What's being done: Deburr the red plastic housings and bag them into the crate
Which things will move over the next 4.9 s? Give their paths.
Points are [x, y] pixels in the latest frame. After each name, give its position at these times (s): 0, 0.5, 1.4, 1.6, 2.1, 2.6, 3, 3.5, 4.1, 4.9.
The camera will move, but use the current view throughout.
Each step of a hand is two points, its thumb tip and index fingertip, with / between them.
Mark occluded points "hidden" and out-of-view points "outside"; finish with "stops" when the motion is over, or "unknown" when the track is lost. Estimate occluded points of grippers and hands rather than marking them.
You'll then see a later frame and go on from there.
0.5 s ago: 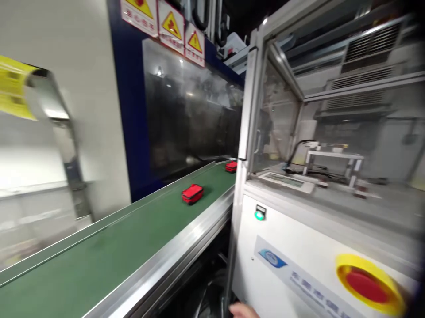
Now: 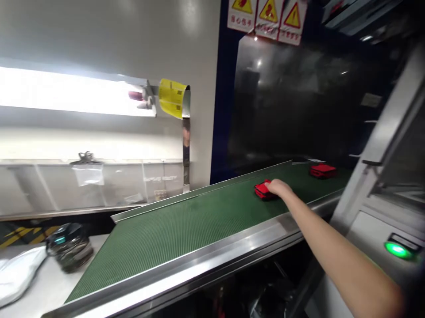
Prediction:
red plastic housing with black rim: [265, 190] outside hidden hidden hidden hidden hidden hidden hidden hidden
right hand: [263, 173]/[265, 176] outside outside outside outside unknown

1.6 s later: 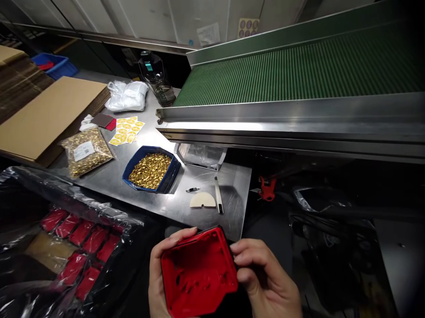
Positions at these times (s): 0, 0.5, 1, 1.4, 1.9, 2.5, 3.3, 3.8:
red plastic housing with black rim: [198, 273] [198, 271] [224, 316] outside outside outside outside [224, 317]
left hand: outside/[177, 243] outside/[176, 246] outside/[242, 303] outside outside outside/[250, 299] outside/[251, 308] [209, 305]/[250, 297]
right hand: [243, 273]/[237, 269] [240, 274]/[228, 249] [237, 311]/[228, 271] [232, 283]/[223, 283] [239, 287]/[231, 288] [258, 276]/[250, 279] [252, 277]/[246, 282] [271, 266]/[263, 273]

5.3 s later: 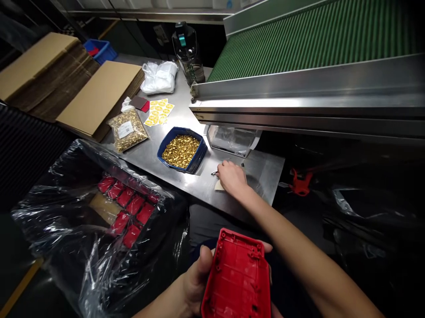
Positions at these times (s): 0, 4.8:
red plastic housing with black rim: [238, 276] [269, 274]
left hand: [201, 250]/[267, 246] outside/[264, 242]

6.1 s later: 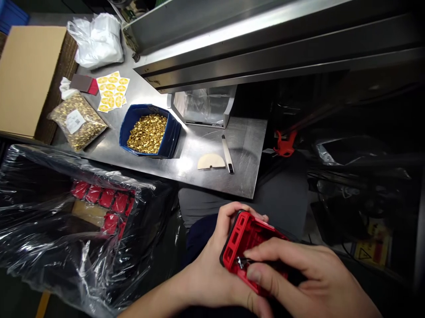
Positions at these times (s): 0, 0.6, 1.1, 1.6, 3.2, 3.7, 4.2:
red plastic housing with black rim: [253, 251] [253, 248] [251, 253] [248, 254] [254, 259] stops
small metal clippers: [244, 263] [248, 250] [242, 252] [239, 253] hidden [243, 262] [249, 258]
left hand: outside/[249, 215] outside/[247, 210] outside/[248, 216] outside/[248, 218] outside/[255, 224] outside/[256, 226] outside/[257, 228]
right hand: [256, 265]/[245, 265] [257, 254]/[247, 242] [263, 262]/[247, 247] [256, 258]/[244, 249] unknown

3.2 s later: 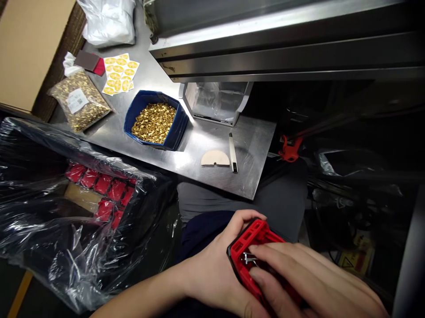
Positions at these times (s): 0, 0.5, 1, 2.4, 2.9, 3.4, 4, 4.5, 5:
red plastic housing with black rim: [260, 259] [260, 261] [259, 261] [259, 264] [264, 272] [256, 253] [253, 239] [250, 222] [247, 216]
small metal clippers: hidden [251, 261] [257, 257] hidden hidden [348, 257] [297, 250] [286, 229] [273, 195]
left hand: outside/[260, 224] outside/[261, 226] outside/[263, 228] outside/[264, 228] outside/[266, 232] [285, 316]/[267, 213] [276, 276]/[262, 203] [241, 234]/[249, 192] [242, 237]/[247, 188]

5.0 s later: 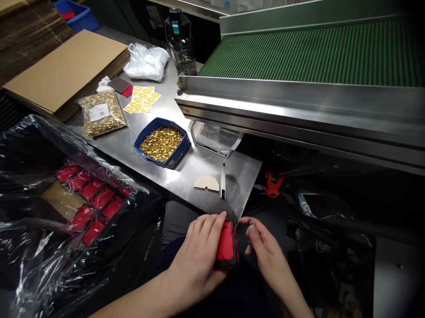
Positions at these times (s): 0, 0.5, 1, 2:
red plastic housing with black rim: [226, 243] [219, 234] [222, 234] [223, 236]
small metal clippers: [251, 226] [244, 192] [245, 230] [265, 267]
left hand: [218, 265]/[229, 216] [207, 243]/[217, 207] [215, 236]/[225, 209] [202, 225]/[229, 217]
right hand: [249, 226]/[241, 221] [240, 200]/[247, 184] [228, 230]/[235, 240] [241, 272]/[244, 248]

